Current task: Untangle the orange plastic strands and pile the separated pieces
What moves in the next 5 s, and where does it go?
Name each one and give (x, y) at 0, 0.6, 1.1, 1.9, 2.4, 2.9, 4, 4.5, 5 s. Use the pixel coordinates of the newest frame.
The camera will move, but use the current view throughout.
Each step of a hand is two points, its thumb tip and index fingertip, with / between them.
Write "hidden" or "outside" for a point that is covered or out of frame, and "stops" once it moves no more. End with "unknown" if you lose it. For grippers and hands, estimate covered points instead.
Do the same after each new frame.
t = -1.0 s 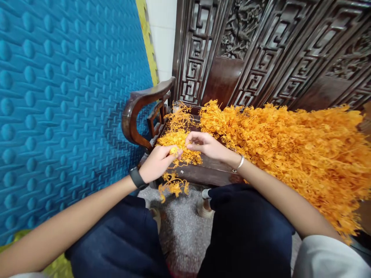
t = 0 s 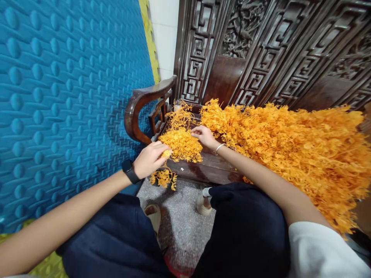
tangled orange plastic strand: (164, 174) (182, 168) (178, 171) (171, 186) (173, 179) (171, 191) (180, 202) (177, 177) (200, 171)
left hand: (170, 153)/(171, 154) (171, 137)/(174, 141) (165, 129)/(182, 150) (181, 150)/(183, 169) (179, 146)/(181, 164) (175, 145)/(177, 160) (199, 184)/(195, 201) (177, 139)/(184, 157) (146, 124)/(166, 129)
right hand: (191, 135)/(190, 134) (186, 133)/(185, 134) (184, 139)/(179, 133) (178, 143)/(179, 144) (175, 136)/(177, 139) (173, 136)/(172, 137) (193, 136)/(194, 135) (186, 133)/(171, 158) (186, 168)/(170, 161)

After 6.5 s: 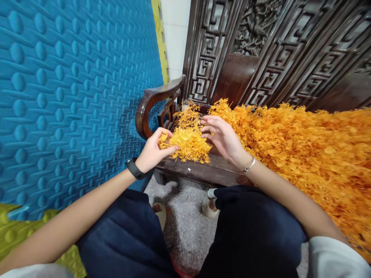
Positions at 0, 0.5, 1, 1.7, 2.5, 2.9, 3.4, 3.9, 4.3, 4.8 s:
tangled orange plastic strand: (173, 143) (172, 148) (177, 152) (186, 178) (179, 180) (175, 181) (177, 183) (178, 177) (179, 173) (177, 176)
left hand: (179, 148)/(171, 139) (179, 150)/(173, 144) (184, 158)/(176, 145) (194, 164)/(194, 153) unknown
right hand: (209, 121)/(202, 118) (196, 138)/(194, 130) (194, 137)/(196, 130) (190, 155)/(183, 148) (205, 129)/(202, 125) (205, 134)/(207, 130) (197, 155)/(196, 155) (195, 154)/(193, 156) (188, 167)/(188, 161) (187, 156)/(195, 156)

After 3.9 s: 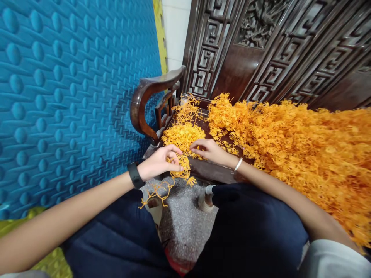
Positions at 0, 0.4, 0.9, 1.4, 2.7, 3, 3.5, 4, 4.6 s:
tangled orange plastic strand: (176, 174) (177, 169) (174, 174) (175, 171) (176, 170) (176, 170) (179, 166) (181, 167) (176, 168)
left hand: (185, 170)/(183, 157) (182, 165)/(181, 160) (190, 164)/(187, 162) (189, 156)/(188, 157) (189, 163)/(186, 163) (188, 165)/(186, 162) (186, 165)/(185, 157) (187, 163)/(186, 153) (187, 156)/(185, 155)
right hand: (193, 150)/(192, 152) (187, 164)/(186, 157) (186, 152)/(194, 153) (188, 144)/(194, 145) (213, 154)/(210, 156) (213, 155)/(210, 156) (195, 154)/(192, 153) (187, 159)/(188, 153) (185, 151)/(186, 151)

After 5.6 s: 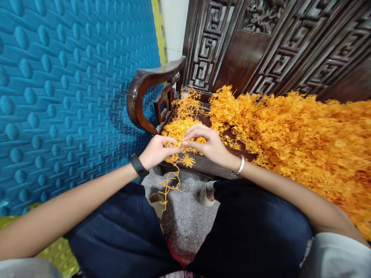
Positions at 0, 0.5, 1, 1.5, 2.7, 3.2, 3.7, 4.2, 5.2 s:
tangled orange plastic strand: (177, 162) (174, 169) (172, 170) (178, 169) (175, 162) (177, 158) (181, 162) (189, 152) (190, 149)
left hand: (186, 150)/(182, 152) (184, 157)/(177, 161) (188, 154)/(175, 157) (192, 150)/(180, 157) (186, 151)/(184, 151) (184, 148)/(182, 149) (192, 153)/(191, 152) (194, 135)/(191, 142) (193, 128)/(192, 134)
right hand: (184, 144)/(186, 145) (185, 145)/(183, 145) (189, 140)/(191, 140) (214, 122)/(217, 122) (190, 150)/(189, 143) (194, 142)/(195, 142) (192, 142)/(193, 143) (197, 126)/(199, 129) (197, 120)/(194, 121)

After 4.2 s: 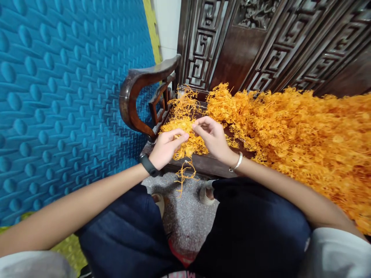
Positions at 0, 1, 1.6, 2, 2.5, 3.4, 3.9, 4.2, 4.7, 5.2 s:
tangled orange plastic strand: (185, 153) (187, 150) (193, 151) (191, 151) (194, 178) (180, 172) (177, 157) (179, 154) (178, 159) (174, 171)
left hand: (190, 136)/(187, 143) (190, 129)/(188, 134) (188, 129)/(185, 132) (183, 129)/(181, 132) (199, 157)/(192, 164) (179, 149)/(178, 152) (174, 136)/(173, 137) (175, 140)/(175, 136) (147, 120)/(149, 118) (184, 148)/(183, 148)
right hand: (193, 126)/(195, 129) (193, 120)/(190, 121) (190, 121)/(188, 119) (186, 122)/(184, 118) (199, 110)/(197, 110) (215, 148)/(213, 149) (186, 148)/(187, 131) (185, 140)/(187, 139) (195, 134)/(197, 133) (184, 143)/(184, 140)

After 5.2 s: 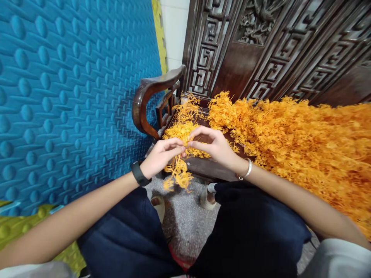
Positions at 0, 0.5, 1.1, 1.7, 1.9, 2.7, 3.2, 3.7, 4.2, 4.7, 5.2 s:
tangled orange plastic strand: (179, 170) (174, 177) (174, 174) (181, 160) (188, 183) (186, 188) (182, 185) (180, 180) (194, 166) (192, 168) (190, 174)
left hand: (188, 149)/(188, 149) (189, 148)/(186, 157) (193, 149)/(189, 158) (186, 136)/(183, 146) (197, 150)/(191, 161) (203, 164)/(199, 174) (197, 161)/(194, 170) (195, 155)/(193, 165) (192, 147)/(195, 152) (189, 148)/(190, 152) (197, 150)/(188, 155)
right hand: (189, 144)/(189, 142) (190, 141)/(194, 143) (188, 142)/(193, 145) (185, 127)/(187, 130) (214, 109)/(213, 111) (214, 148)/(215, 148) (214, 146)/(212, 148) (215, 146)/(212, 149) (203, 138)/(201, 146) (188, 164)/(190, 157) (191, 143)/(192, 148)

